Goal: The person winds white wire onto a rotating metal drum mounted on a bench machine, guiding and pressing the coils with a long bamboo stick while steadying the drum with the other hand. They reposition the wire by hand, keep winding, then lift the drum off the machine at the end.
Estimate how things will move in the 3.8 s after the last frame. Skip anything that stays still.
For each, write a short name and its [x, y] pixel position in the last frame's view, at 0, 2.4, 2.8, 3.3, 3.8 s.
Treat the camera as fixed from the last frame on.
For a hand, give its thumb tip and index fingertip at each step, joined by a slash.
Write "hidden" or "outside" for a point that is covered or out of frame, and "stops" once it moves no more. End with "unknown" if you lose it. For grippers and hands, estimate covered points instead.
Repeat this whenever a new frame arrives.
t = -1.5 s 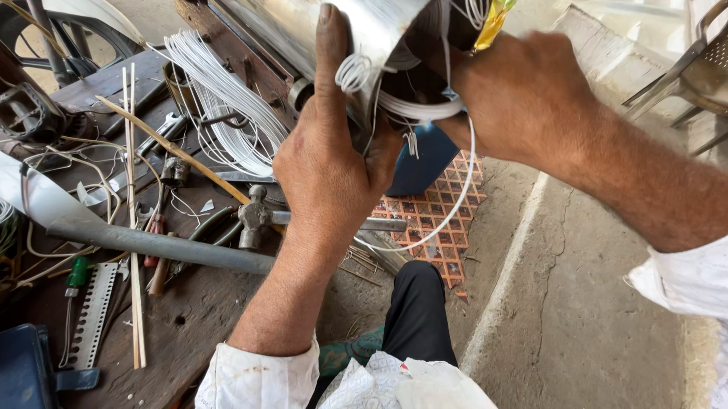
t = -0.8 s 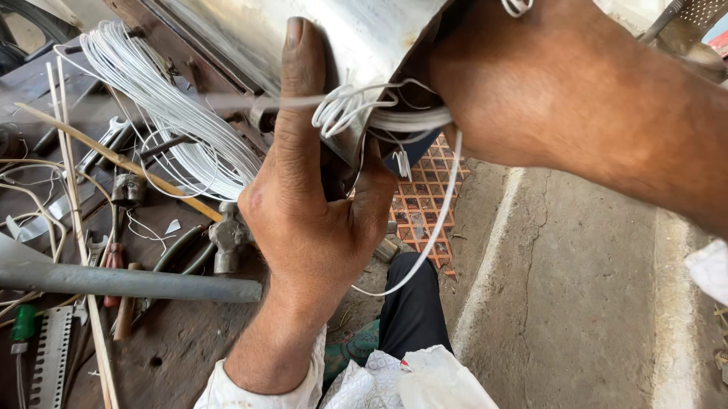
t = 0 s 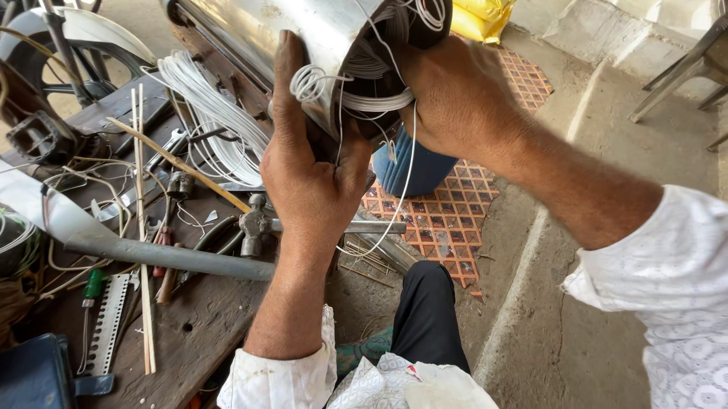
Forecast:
shiny metal drum with white wire windings: [339, 43] [205, 77] [248, 77] [287, 43] [268, 31]
rusty swivelling drum cradle: [233, 62] [301, 123] [314, 144] [282, 150] [210, 103]
hank of white wire: [216, 119] hidden hidden [212, 129] [142, 100]
left hand: [348, 127]/[276, 55] [243, 135]/[224, 120] [242, 136]/[231, 128] [324, 143]/[305, 86] [262, 137]/[238, 95]

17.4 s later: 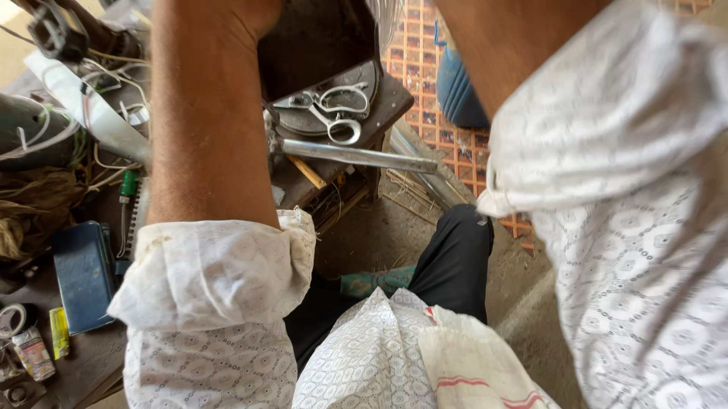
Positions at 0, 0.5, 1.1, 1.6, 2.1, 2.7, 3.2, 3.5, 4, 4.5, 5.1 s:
rusty swivelling drum cradle: hidden hidden [340, 30] [335, 38] [302, 47] [305, 56] [330, 51] [329, 50] [322, 56] [307, 35] [291, 36]
steel-handled hammer: [341, 155] [341, 155] [341, 155] [341, 155] [341, 155] [341, 155] [341, 155] [341, 155] [341, 155] [322, 159] [308, 164]
grey pipe: [131, 145] [131, 145] [131, 145] [131, 145] [131, 145] [131, 145] [131, 145] [131, 145] [131, 145] [131, 145] [154, 167]

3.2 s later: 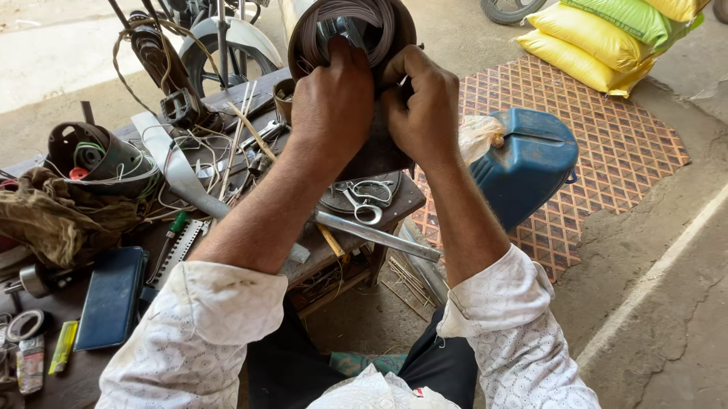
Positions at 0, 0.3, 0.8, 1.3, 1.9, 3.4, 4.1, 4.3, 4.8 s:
shiny metal drum with white wire windings: [348, 32] [351, 42] [377, 74] [346, 80] [336, 64] [336, 64] [336, 64] hidden hidden
rusty swivelling drum cradle: [375, 153] [375, 153] [368, 156] [366, 143] [359, 141] stops
long bamboo stick: [267, 150] [267, 150] [267, 150] [267, 150] [267, 150] [275, 175] [409, 255] [575, 299] hidden
steel-handled hammer: [364, 232] [364, 232] [364, 232] [349, 230] [333, 234] [299, 248] [284, 245] hidden hidden
grey pipe: [227, 214] [227, 214] [227, 214] [227, 214] [211, 212] [189, 222] stops
left hand: [351, 96]/[348, 58] [349, 99]/[347, 71] [348, 91]/[347, 90] [351, 97]/[327, 68] [299, 272]/[285, 262] [319, 245]/[317, 220] [294, 214]/[287, 183] unknown
right hand: [396, 89]/[394, 79] [398, 94]/[394, 90] [400, 98]/[388, 90] [370, 242]/[371, 230] [373, 273]/[373, 246] [332, 241]/[345, 239] [521, 342]/[523, 337] [589, 384]/[596, 368] outside

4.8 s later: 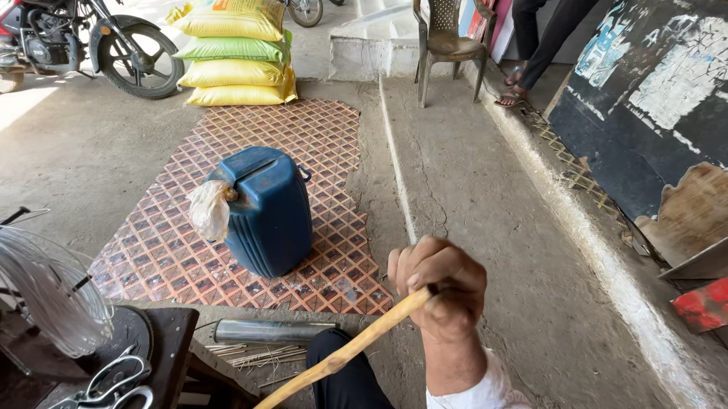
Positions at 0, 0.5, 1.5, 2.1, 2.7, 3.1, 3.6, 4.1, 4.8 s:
long bamboo stick: [341, 356] [297, 399] outside [182, 286] [182, 284] [196, 303] [222, 281] [170, 332] [176, 316]
left hand: [97, 379]/[83, 355] outside outside outside outside outside outside outside outside
right hand: [442, 307]/[418, 285] [475, 272]/[445, 258] [170, 362]/[114, 346] [15, 279]/outside [33, 285]/outside [85, 299]/[11, 275] outside [89, 318]/[33, 319] [51, 306]/[8, 323]

